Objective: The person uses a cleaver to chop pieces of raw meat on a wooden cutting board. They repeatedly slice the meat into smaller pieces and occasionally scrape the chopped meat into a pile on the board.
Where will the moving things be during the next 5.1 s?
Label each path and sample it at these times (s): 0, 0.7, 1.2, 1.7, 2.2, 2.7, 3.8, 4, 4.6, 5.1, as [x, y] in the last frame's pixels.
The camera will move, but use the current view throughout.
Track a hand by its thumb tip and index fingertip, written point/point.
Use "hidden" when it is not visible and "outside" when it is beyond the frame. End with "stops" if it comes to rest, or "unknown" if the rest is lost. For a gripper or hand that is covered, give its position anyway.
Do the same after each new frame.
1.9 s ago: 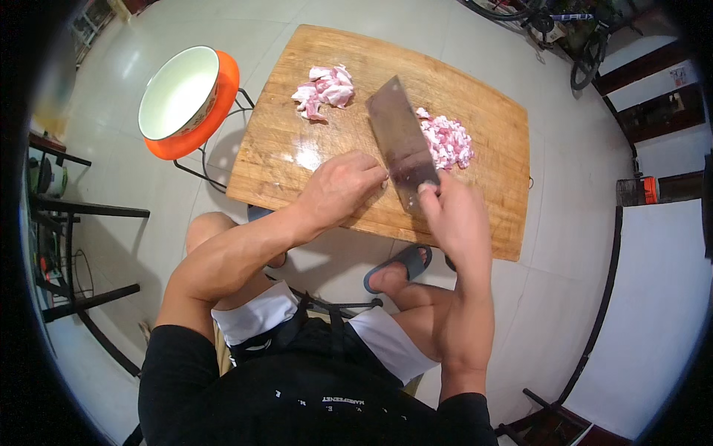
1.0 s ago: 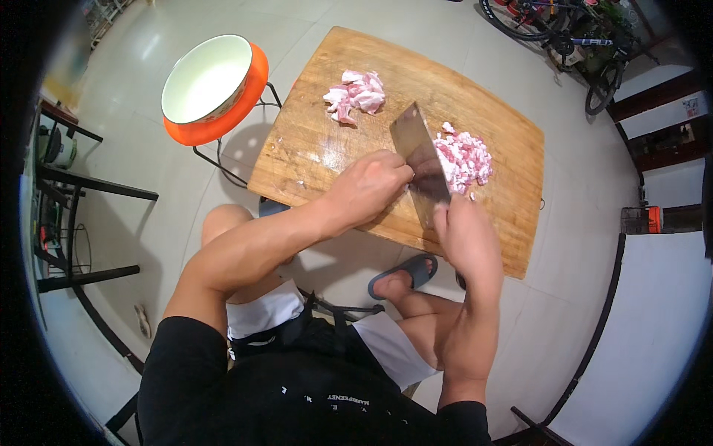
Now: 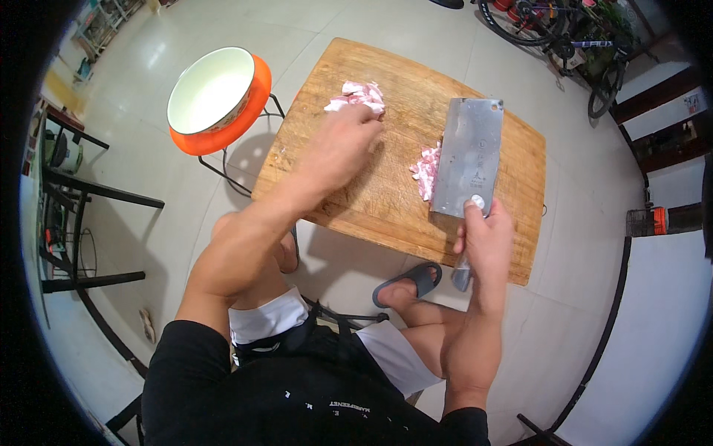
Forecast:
steel cleaver: [468, 163] [507, 162] [429, 166] [420, 178] [405, 167] [403, 160] [415, 180] [407, 150] [441, 151] [454, 160]
piece of fatty raw meat: [368, 147] [399, 177] [395, 187] [396, 192] [395, 191] [395, 191] [399, 190] [398, 193] [399, 183] [404, 184]
left hand: [370, 140]/[376, 130] [397, 176]/[389, 170] [380, 195]/[387, 191] [379, 197]/[390, 190] [382, 192]/[382, 188] [382, 190]/[386, 187] [391, 192]/[390, 187] [391, 193]/[388, 189] [393, 187]/[390, 176] [401, 193]/[403, 183]
right hand: [469, 200]/[464, 207] [479, 209]/[483, 194] [436, 220]/[439, 212] [432, 230]/[438, 223] [415, 222]/[426, 218] [416, 206]/[427, 204] [423, 221]/[434, 221] [417, 198]/[431, 199] [451, 194]/[445, 188] [463, 202]/[456, 191]

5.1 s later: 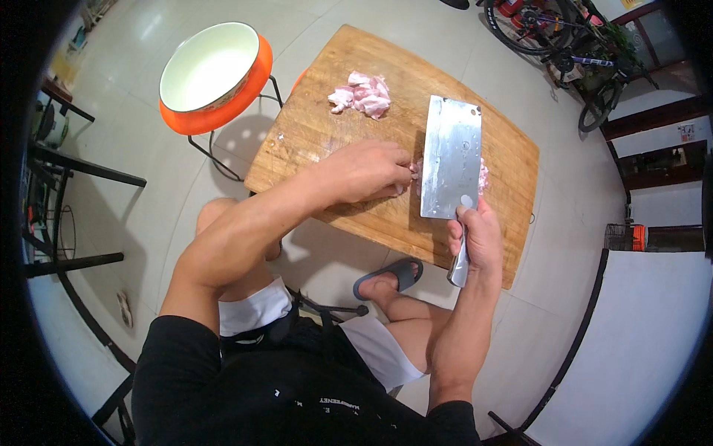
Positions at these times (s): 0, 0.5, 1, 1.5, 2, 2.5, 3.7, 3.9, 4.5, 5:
steel cleaver: [452, 163] [445, 164] [443, 163] [427, 171] [422, 179] [423, 189] [416, 152] [416, 155] [437, 158] [421, 181]
piece of fatty raw meat: [401, 183] [388, 173] [395, 182] [398, 174] [402, 175] [405, 181] [402, 175] [401, 177] [402, 175] hidden
left hand: [396, 191]/[400, 181] [390, 185]/[384, 163] [389, 194]/[386, 184] [399, 179]/[392, 165] [398, 182]/[391, 178] [395, 181]/[393, 179] [397, 178]/[393, 177] [397, 177]/[394, 175] [399, 191]/[394, 186] [396, 188]/[395, 182]
right hand: [458, 206]/[451, 193] [449, 206]/[444, 202] [447, 205]/[441, 203] [439, 220]/[442, 221] [435, 222]/[440, 227] [434, 232]/[441, 239] [428, 202]/[435, 209] [428, 200]/[434, 206] [446, 189]/[439, 203] [434, 223]/[438, 230]

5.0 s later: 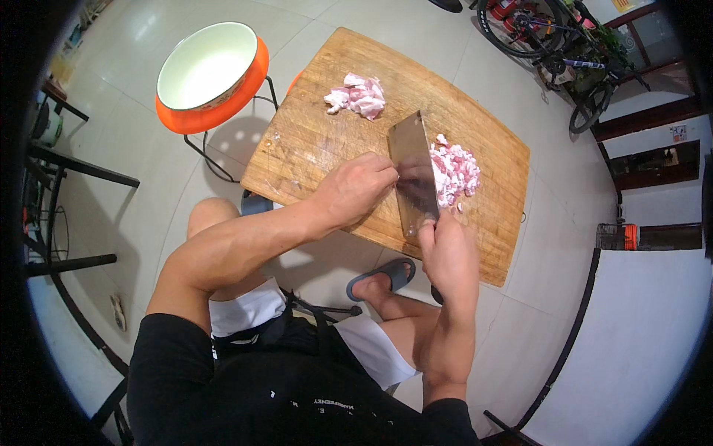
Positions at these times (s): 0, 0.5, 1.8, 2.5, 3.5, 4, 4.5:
steel cleaver: [416, 181] [414, 186] [414, 174] [418, 157] [413, 185] [409, 168] [406, 158]
right hand: [428, 221]/[432, 228] [422, 219]/[429, 228] [425, 213]/[433, 222] [427, 195]/[430, 205] [427, 227]/[433, 231] [420, 210]/[428, 217] [417, 200]/[426, 209]

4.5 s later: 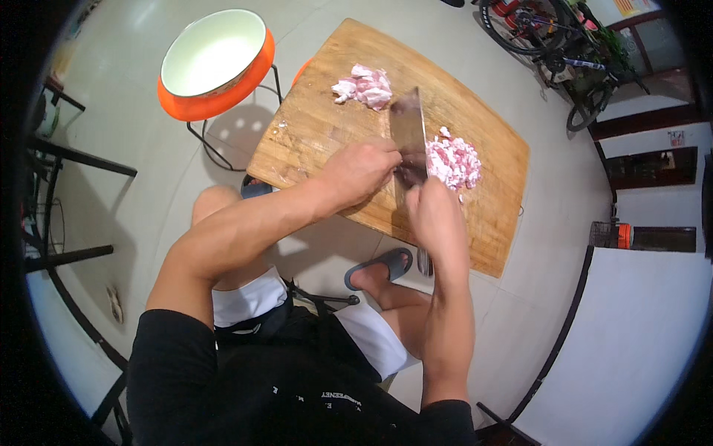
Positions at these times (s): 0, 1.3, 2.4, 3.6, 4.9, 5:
steel cleaver: [409, 148] [421, 147] [425, 176] [441, 161] [412, 178] [410, 173]
piece of fatty raw meat: hidden hidden [403, 174] [399, 158] [393, 177] [393, 175]
left hand: [390, 175]/[388, 168] [402, 194]/[399, 190] [397, 177]/[394, 172] [393, 170]/[393, 160] [384, 164]/[382, 159] [385, 168]/[383, 161]
right hand: [420, 189]/[428, 199] [428, 187]/[434, 195] [436, 212]/[441, 218] [451, 190]/[446, 198] [425, 218]/[434, 226] [423, 214]/[432, 222]

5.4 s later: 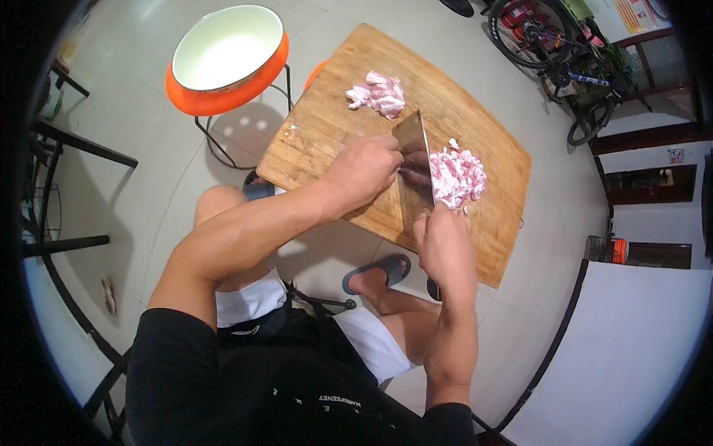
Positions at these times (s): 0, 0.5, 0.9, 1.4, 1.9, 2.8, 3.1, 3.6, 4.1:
steel cleaver: [414, 178] [437, 160] [417, 169] [412, 162] [417, 147] [414, 177] [414, 164] [418, 149] [425, 169]
left hand: [393, 172]/[390, 167] [395, 184]/[391, 175] [390, 180]/[388, 173] [386, 172]/[387, 168] [390, 190]/[392, 183] [391, 183]/[386, 178] [388, 181]/[387, 176] [388, 183]/[387, 178] [390, 178]/[382, 174]
right hand: [422, 212]/[430, 222] [442, 188]/[434, 194] [431, 208]/[437, 215] [421, 202]/[429, 211] [426, 178]/[427, 188] [423, 211]/[430, 219] [420, 202]/[427, 211] [426, 181]/[429, 191] [437, 208]/[441, 212]

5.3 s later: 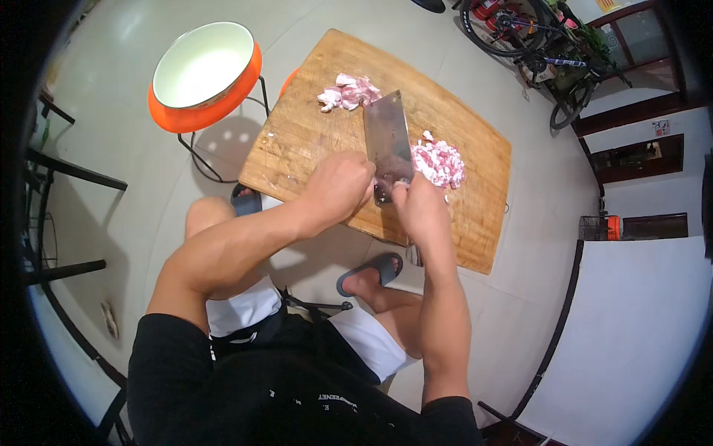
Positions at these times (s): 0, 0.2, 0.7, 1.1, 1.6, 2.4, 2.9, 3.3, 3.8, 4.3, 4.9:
steel cleaver: [390, 153] [408, 157] [455, 167] [423, 174] [439, 174] [447, 148] [424, 149] [384, 165] [386, 165] [386, 169] [378, 165]
chunk of pink raw meat: [384, 103] [385, 103] [391, 112] [391, 112] [386, 124] [365, 148] [368, 173] [373, 178] [372, 178] [371, 181] [372, 186]
left hand: [370, 181]/[362, 178] [383, 186]/[376, 180] [397, 176]/[388, 167] [384, 119]/[390, 110] [386, 121]/[377, 117] [367, 155]/[357, 143] [358, 172]/[360, 156] [355, 185]/[370, 177] [354, 181]/[366, 171] [351, 193]/[364, 183] [354, 190]/[354, 188]
right hand: [402, 185]/[408, 186] [420, 183]/[417, 190] [463, 192]/[461, 197] [438, 205]/[434, 211] [443, 202]/[437, 205] [438, 188]/[436, 181] [429, 196]/[432, 196] [414, 205]/[421, 208] [414, 204]/[423, 211] [417, 209]/[427, 216] [408, 206]/[419, 212]

